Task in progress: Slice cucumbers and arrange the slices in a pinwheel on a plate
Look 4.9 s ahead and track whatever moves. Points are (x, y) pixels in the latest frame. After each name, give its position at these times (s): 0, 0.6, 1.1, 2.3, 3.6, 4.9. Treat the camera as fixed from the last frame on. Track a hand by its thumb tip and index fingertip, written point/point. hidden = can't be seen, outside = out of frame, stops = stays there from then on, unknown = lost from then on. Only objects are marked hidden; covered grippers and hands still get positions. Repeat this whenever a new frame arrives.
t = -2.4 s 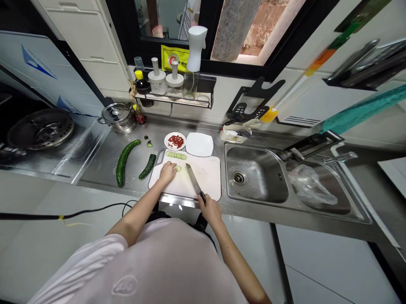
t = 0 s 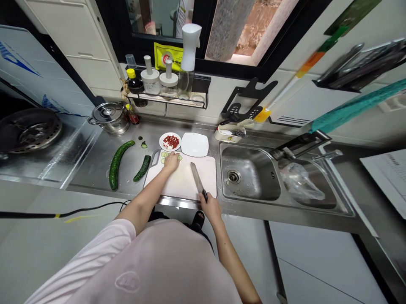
kitchen knife with black handle: (199, 182) (198, 181) (193, 181) (188, 187) stops
round cucumber slice: (180, 158) (180, 160) (177, 170) stops
left hand: (179, 159)/(179, 155) (177, 160)/(178, 159) (175, 171)/(176, 168) (173, 169)/(173, 166) stops
right hand: (201, 194)/(205, 198) (200, 193)/(204, 197) (197, 194)/(201, 198) (192, 197)/(197, 200) stops

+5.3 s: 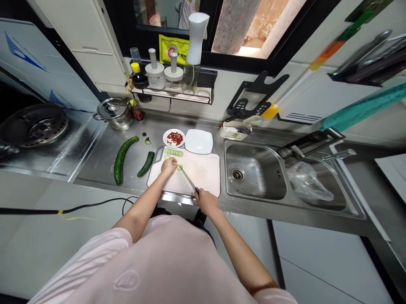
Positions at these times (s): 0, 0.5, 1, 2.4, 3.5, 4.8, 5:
kitchen knife with black handle: (190, 182) (191, 183) (190, 181) (193, 185) (201, 178) stops
round cucumber slice: (180, 167) (180, 167) (180, 167) (180, 167) (180, 167) (168, 159) (168, 159)
left hand: (176, 165)/(176, 163) (176, 165)/(177, 163) (177, 165)/(176, 163) (176, 165)/(177, 163) (178, 168)/(179, 165) (165, 160)/(166, 157) (164, 160)/(165, 158)

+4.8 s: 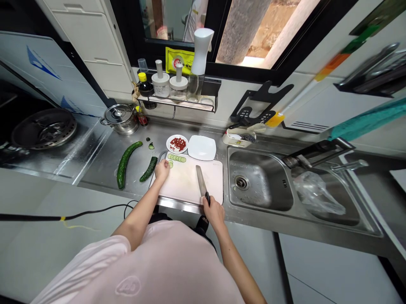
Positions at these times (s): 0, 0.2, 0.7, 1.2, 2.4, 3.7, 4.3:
kitchen knife with black handle: (202, 184) (202, 184) (203, 184) (208, 182) (204, 183) (198, 190) (194, 191)
round cucumber slice: (183, 160) (183, 160) (183, 160) (184, 159) (183, 171) (184, 175) (184, 175)
left hand: (168, 166)/(168, 163) (167, 166)/(168, 163) (167, 166)/(168, 165) (182, 161)/(182, 156) (183, 171)/(182, 171) stops
right hand: (205, 198)/(208, 201) (205, 198)/(208, 201) (205, 198)/(208, 201) (209, 198)/(209, 201) (207, 198)/(207, 201) (203, 204)/(206, 207) (200, 206)/(203, 208)

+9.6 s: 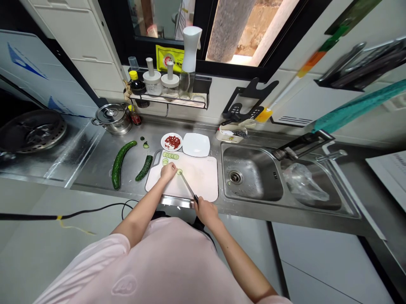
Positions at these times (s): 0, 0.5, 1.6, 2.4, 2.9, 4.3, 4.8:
kitchen knife with black handle: (190, 187) (191, 189) (200, 181) stops
round cucumber slice: (180, 171) (180, 171) (180, 171) (180, 171) (180, 171) (165, 165) hidden
left hand: (176, 169)/(175, 169) (177, 169)/(175, 169) (176, 170)/(176, 168) (178, 170)/(177, 168) (178, 171)/(178, 171) (164, 164)/(165, 163) (175, 159)/(175, 153)
right hand: (196, 202)/(199, 203) (196, 204)/(200, 206) (202, 195)/(205, 198) (201, 193)/(203, 197) stops

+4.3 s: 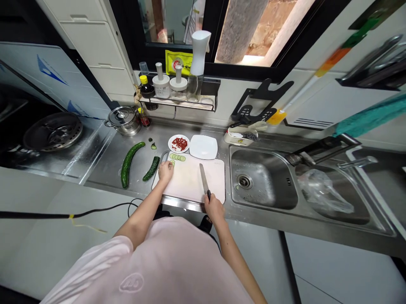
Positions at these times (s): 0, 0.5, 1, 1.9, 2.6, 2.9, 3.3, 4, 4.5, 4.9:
kitchen knife with black handle: (205, 182) (205, 182) (205, 182) (205, 182) (198, 186) (197, 190) stops
round cucumber slice: (183, 159) (183, 158) (184, 158) (188, 175) stops
left hand: (171, 166)/(172, 164) (181, 161)/(182, 155) (182, 160)/(183, 157) (187, 173)/(188, 172) (185, 171)/(186, 169) stops
right hand: (206, 196)/(209, 199) (206, 196)/(209, 199) (207, 196)/(209, 199) (206, 196)/(209, 199) (202, 200)/(206, 203) (201, 205)/(205, 208) stops

